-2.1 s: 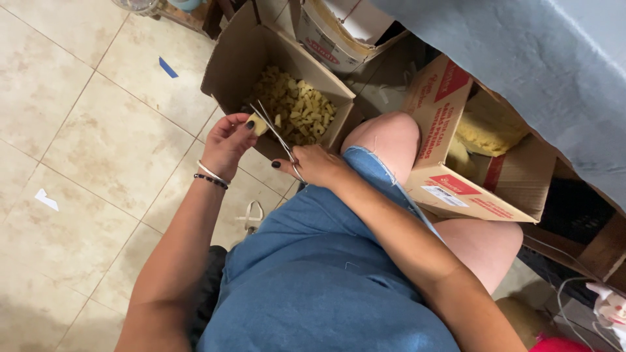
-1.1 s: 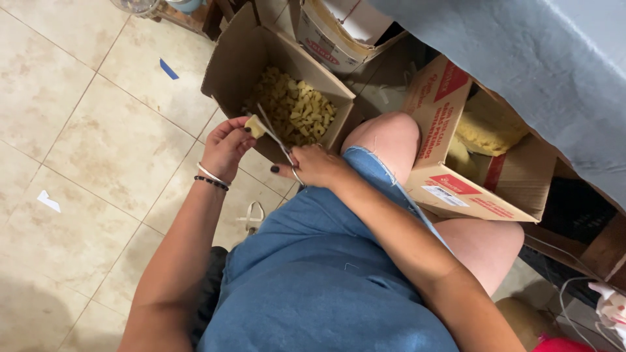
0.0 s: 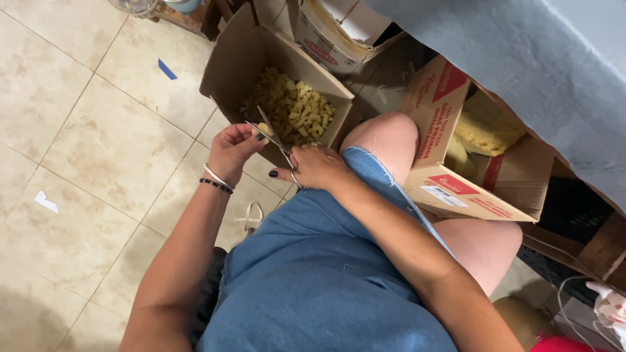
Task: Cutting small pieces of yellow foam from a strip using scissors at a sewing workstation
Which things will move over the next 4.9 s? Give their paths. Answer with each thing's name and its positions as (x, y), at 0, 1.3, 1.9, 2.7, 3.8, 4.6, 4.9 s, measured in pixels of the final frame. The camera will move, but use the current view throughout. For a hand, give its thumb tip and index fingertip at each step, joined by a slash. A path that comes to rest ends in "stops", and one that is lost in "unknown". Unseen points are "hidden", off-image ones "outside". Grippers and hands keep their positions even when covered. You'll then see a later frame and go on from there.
metal scissors: (280, 145) (281, 143) (282, 143) (280, 150) (511, 240) (590, 271) (587, 271)
cardboard box with red print: (472, 146) (472, 146) (472, 146) (472, 146) (472, 146) (452, 184) (453, 193)
left hand: (265, 137)/(257, 127) (257, 131)/(250, 121) (258, 129)/(256, 120) (255, 129)/(252, 123) (296, 132)/(285, 107) (448, 221)/(460, 212) (448, 233)/(457, 225)
right hand: (271, 172)/(299, 170) (276, 159)/(294, 168) (277, 160)/(299, 168) (271, 172)/(296, 174) (467, 255)/(461, 234) (567, 251)/(577, 244) (559, 243)/(571, 241)

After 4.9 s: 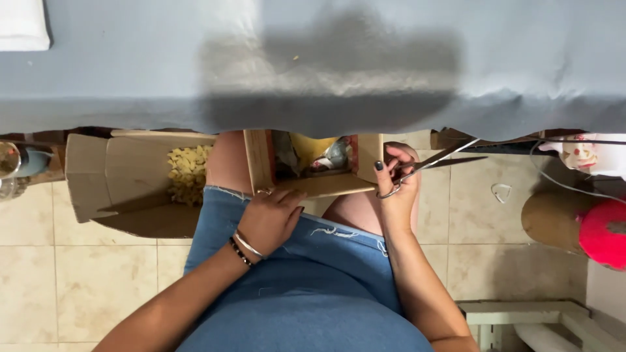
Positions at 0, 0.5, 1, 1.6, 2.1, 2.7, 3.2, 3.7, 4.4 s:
metal scissors: (419, 166) (412, 156) (409, 156) (410, 155) (392, 133) (398, 138) (387, 140) (304, 191) (219, 199)
large yellow foam sheet: (313, 147) (313, 147) (313, 147) (313, 147) (313, 147) (313, 147) (328, 133) (273, 151) (28, 243)
cardboard box with red print: (313, 164) (318, 160) (325, 169) (316, 155) (317, 150) (318, 151) (311, 151) (274, 144) (274, 144)
floral fabric scrap: (335, 156) hidden hidden (297, 141) (298, 135) (293, 141) hidden hidden (223, 175)
left hand: (299, 210)/(304, 197) (310, 152)/(308, 157) (312, 137)/(312, 132) (292, 145)/(292, 126) (287, 119)/(289, 112) (291, 117)/(291, 111) (298, 132)/(296, 125) (297, 134)/(278, 122) (60, 246)/(32, 214)
right hand: (376, 159)/(390, 148) (373, 157)/(385, 141) (373, 157)/(384, 154) (370, 155)/(384, 141) (361, 136)/(382, 122) (375, 134)/(388, 123) (357, 140)/(375, 126) (307, 185)/(310, 171) (220, 239)/(229, 212)

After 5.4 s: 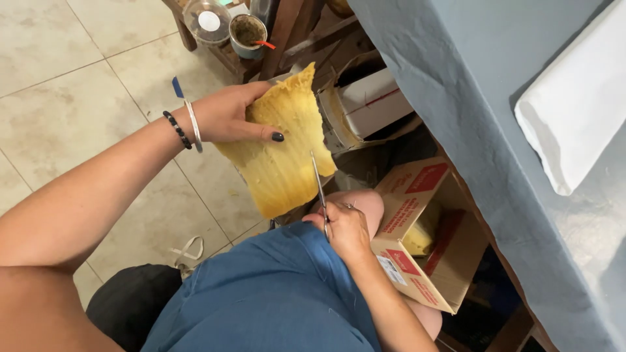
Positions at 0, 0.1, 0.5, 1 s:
metal scissors: (322, 198) (322, 199) (326, 197) (331, 189)
large yellow foam sheet: (277, 145) (276, 147) (288, 172) (294, 169)
left hand: (286, 138)/(283, 104) (288, 133)/(285, 99) (304, 156)/(303, 126) (311, 131)/(305, 122)

